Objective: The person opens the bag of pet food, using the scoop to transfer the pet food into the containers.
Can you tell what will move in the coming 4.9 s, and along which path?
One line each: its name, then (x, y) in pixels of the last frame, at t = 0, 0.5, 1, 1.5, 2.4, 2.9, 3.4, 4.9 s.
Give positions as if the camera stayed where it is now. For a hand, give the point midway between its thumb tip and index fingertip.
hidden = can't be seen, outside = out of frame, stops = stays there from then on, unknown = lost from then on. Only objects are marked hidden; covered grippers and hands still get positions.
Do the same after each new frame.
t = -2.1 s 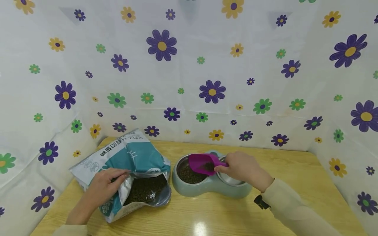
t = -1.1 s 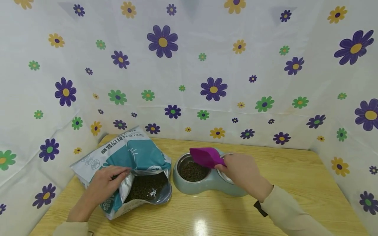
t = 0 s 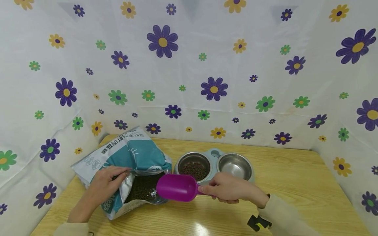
purple plastic scoop: (183, 188) (168, 194) (164, 192) (162, 192) (167, 194) (167, 191) (177, 182) (209, 163)
right hand: (201, 191) (182, 193) (174, 190) (173, 191) (186, 198) (190, 197) (197, 189) (221, 168)

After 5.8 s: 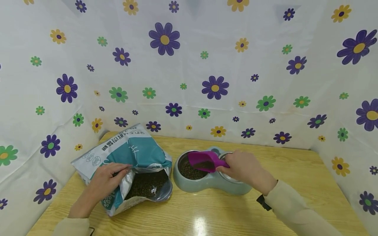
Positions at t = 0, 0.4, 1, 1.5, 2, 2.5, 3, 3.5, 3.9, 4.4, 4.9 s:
purple plastic scoop: (208, 161) (207, 161) (207, 162) (213, 160) (199, 176) (183, 184) (173, 185) (163, 189) (161, 188) (165, 190) (168, 189)
right hand: (217, 168) (214, 169) (214, 169) (221, 171) (214, 183) (196, 192) (180, 200) (169, 197) (173, 193) (181, 194) (189, 195)

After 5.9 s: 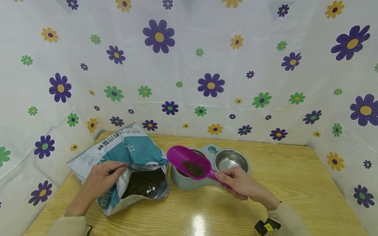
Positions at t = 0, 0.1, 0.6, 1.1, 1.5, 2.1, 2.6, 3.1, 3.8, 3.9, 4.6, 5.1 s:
purple plastic scoop: (195, 165) (198, 165) (208, 162) (208, 161) (207, 159) (208, 157) (204, 161) (206, 157) (179, 186) (176, 187) (161, 187) (158, 187)
right hand: (213, 178) (215, 177) (223, 174) (221, 168) (216, 168) (214, 167) (210, 170) (215, 168) (194, 192) (189, 193) (169, 192) (172, 191)

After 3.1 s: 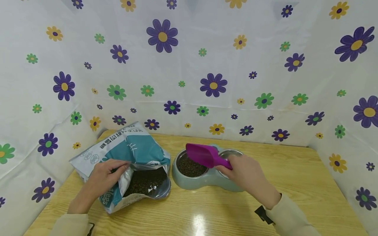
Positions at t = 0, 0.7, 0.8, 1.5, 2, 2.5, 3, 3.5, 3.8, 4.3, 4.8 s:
purple plastic scoop: (207, 157) (181, 185) (178, 187) (162, 186) (160, 186) (161, 187) (162, 187) (178, 177) (198, 171) (231, 167) (243, 165)
right hand: (217, 168) (196, 191) (191, 192) (170, 191) (173, 190) (178, 193) (182, 194) (198, 187) (215, 184) (244, 181) (254, 178)

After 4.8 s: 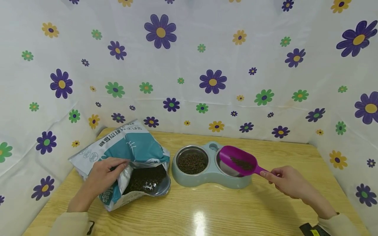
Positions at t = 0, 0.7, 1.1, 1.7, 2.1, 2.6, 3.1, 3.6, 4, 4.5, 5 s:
purple plastic scoop: (243, 163) (247, 163) (248, 162) (249, 160) (249, 159) (220, 171) (181, 188) (166, 184) (159, 183) (158, 183) (163, 182)
right hand: (254, 175) (255, 174) (255, 174) (254, 172) (253, 172) (234, 182) (199, 194) (180, 183) (171, 181) (178, 184) (184, 186)

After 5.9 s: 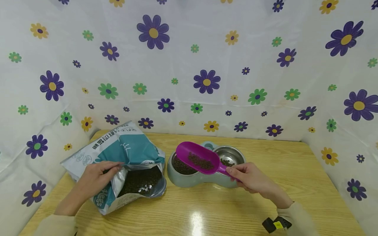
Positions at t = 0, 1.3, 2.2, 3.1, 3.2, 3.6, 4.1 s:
purple plastic scoop: (204, 161) (245, 160) (247, 160) (194, 181) (186, 184) (172, 187) (161, 180)
right hand: (222, 172) (253, 170) (251, 173) (211, 189) (204, 191) (187, 191) (168, 194)

